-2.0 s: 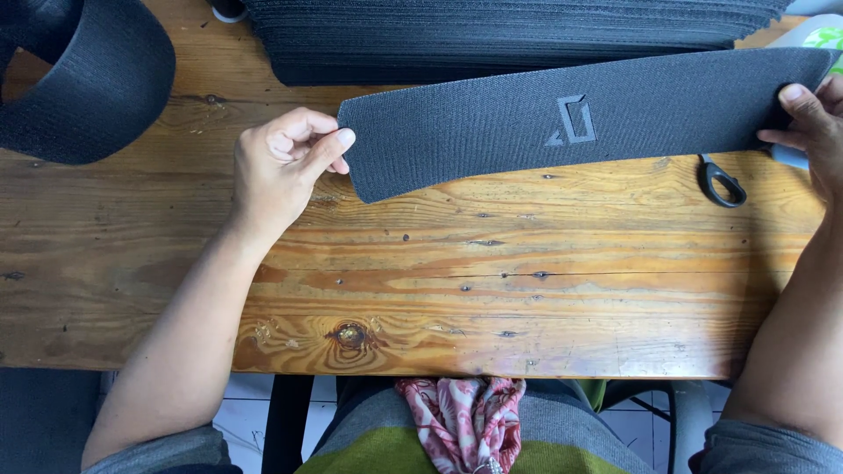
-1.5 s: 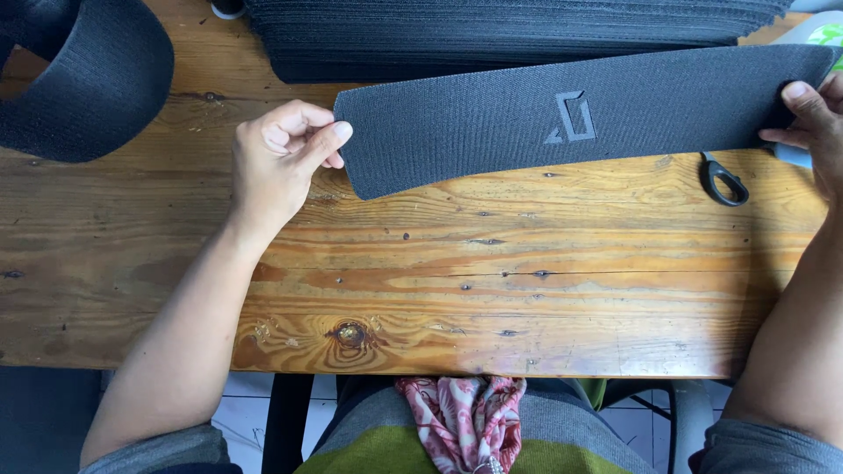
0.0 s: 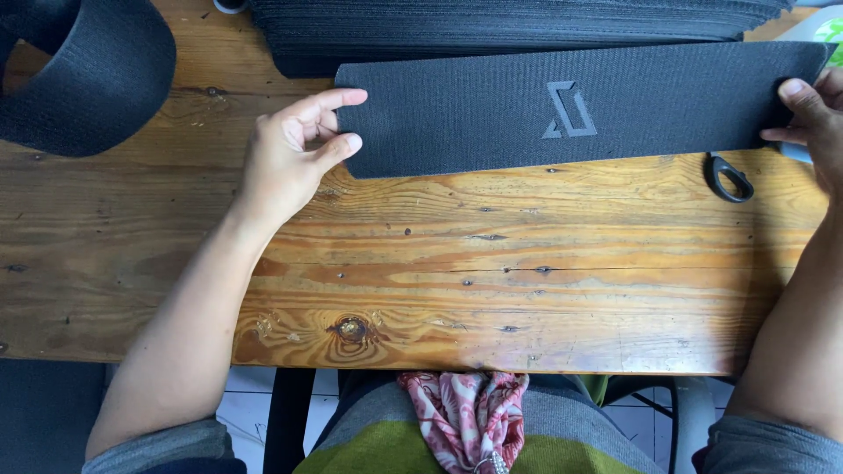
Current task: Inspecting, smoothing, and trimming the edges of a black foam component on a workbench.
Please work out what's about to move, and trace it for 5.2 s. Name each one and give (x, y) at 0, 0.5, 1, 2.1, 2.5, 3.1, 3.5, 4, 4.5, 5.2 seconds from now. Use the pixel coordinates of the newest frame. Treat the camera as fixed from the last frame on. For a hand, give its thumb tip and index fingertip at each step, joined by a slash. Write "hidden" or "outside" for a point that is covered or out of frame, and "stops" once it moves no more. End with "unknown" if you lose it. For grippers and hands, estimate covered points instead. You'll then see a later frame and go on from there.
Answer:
black foam strip with embossed logo: (574, 108) (575, 105) (576, 106) (577, 94) (584, 102) stops
left hand: (358, 140)/(362, 96) (360, 140)/(372, 117) (363, 145)/(371, 121) (351, 128)/(334, 87) (350, 136)/(346, 119) (347, 123)/(339, 131) (348, 127)/(342, 131) (349, 125)/(344, 130) (346, 123)/(341, 123) (335, 115)/(328, 120)
right hand: (790, 86)/(798, 91) (794, 86)/(805, 93) (792, 85)/(800, 90) (797, 81)/(812, 90) (808, 74)/(814, 62) (815, 75)/(817, 35) (814, 74)/(812, 45) (815, 75)/(829, 76) (817, 76)/(824, 37) (831, 76)/(830, 61)

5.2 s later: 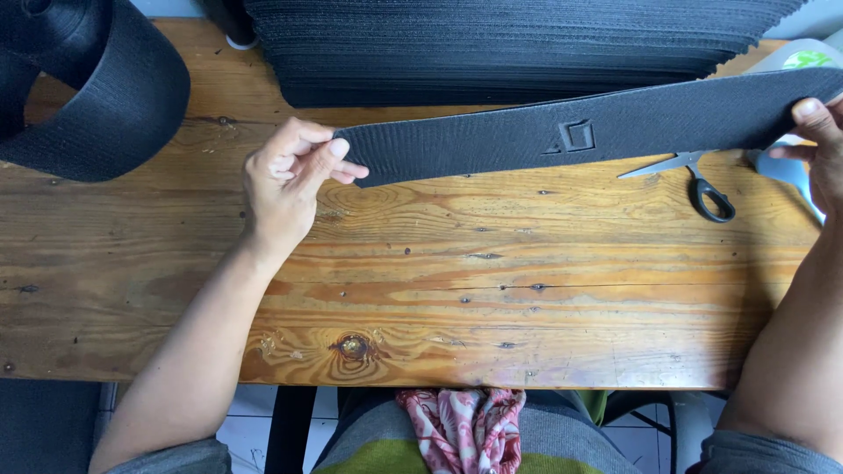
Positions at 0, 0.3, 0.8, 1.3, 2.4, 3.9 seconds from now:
black foam strip with embossed logo: (577, 130) (548, 122) (519, 121) (489, 125) (473, 127) (460, 126)
left hand: (341, 145)/(334, 150) (290, 116)/(282, 116) (284, 110)/(273, 113) (255, 102)/(240, 107) (235, 98)/(223, 103) (221, 87)/(209, 95)
right hand: (800, 105)/(799, 92) (789, 109)/(797, 120) (736, 115)/(754, 137) (706, 128)/(702, 121) (689, 137)/(702, 148) (675, 145)/(686, 141)

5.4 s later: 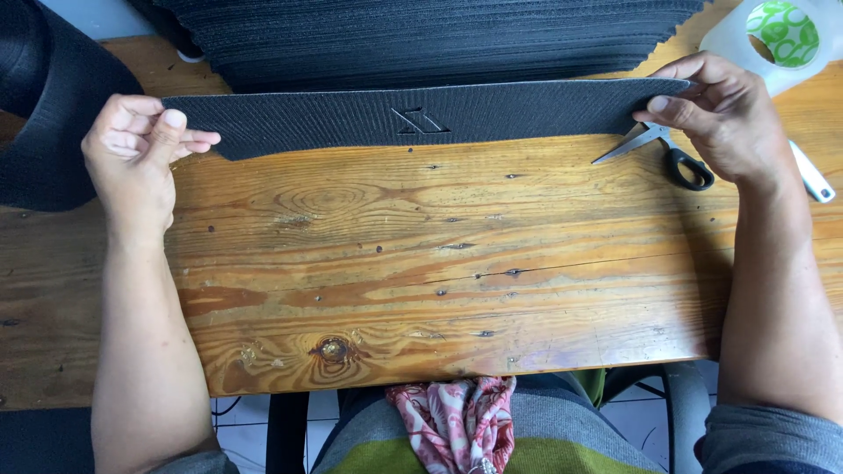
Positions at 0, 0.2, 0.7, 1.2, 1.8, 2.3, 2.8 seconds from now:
right hand: (652, 107)/(658, 90) (662, 96)/(669, 97) (665, 94)/(668, 99) (664, 94)/(668, 100) (669, 89)/(673, 86) (678, 88)/(684, 89) (678, 86)/(689, 91)

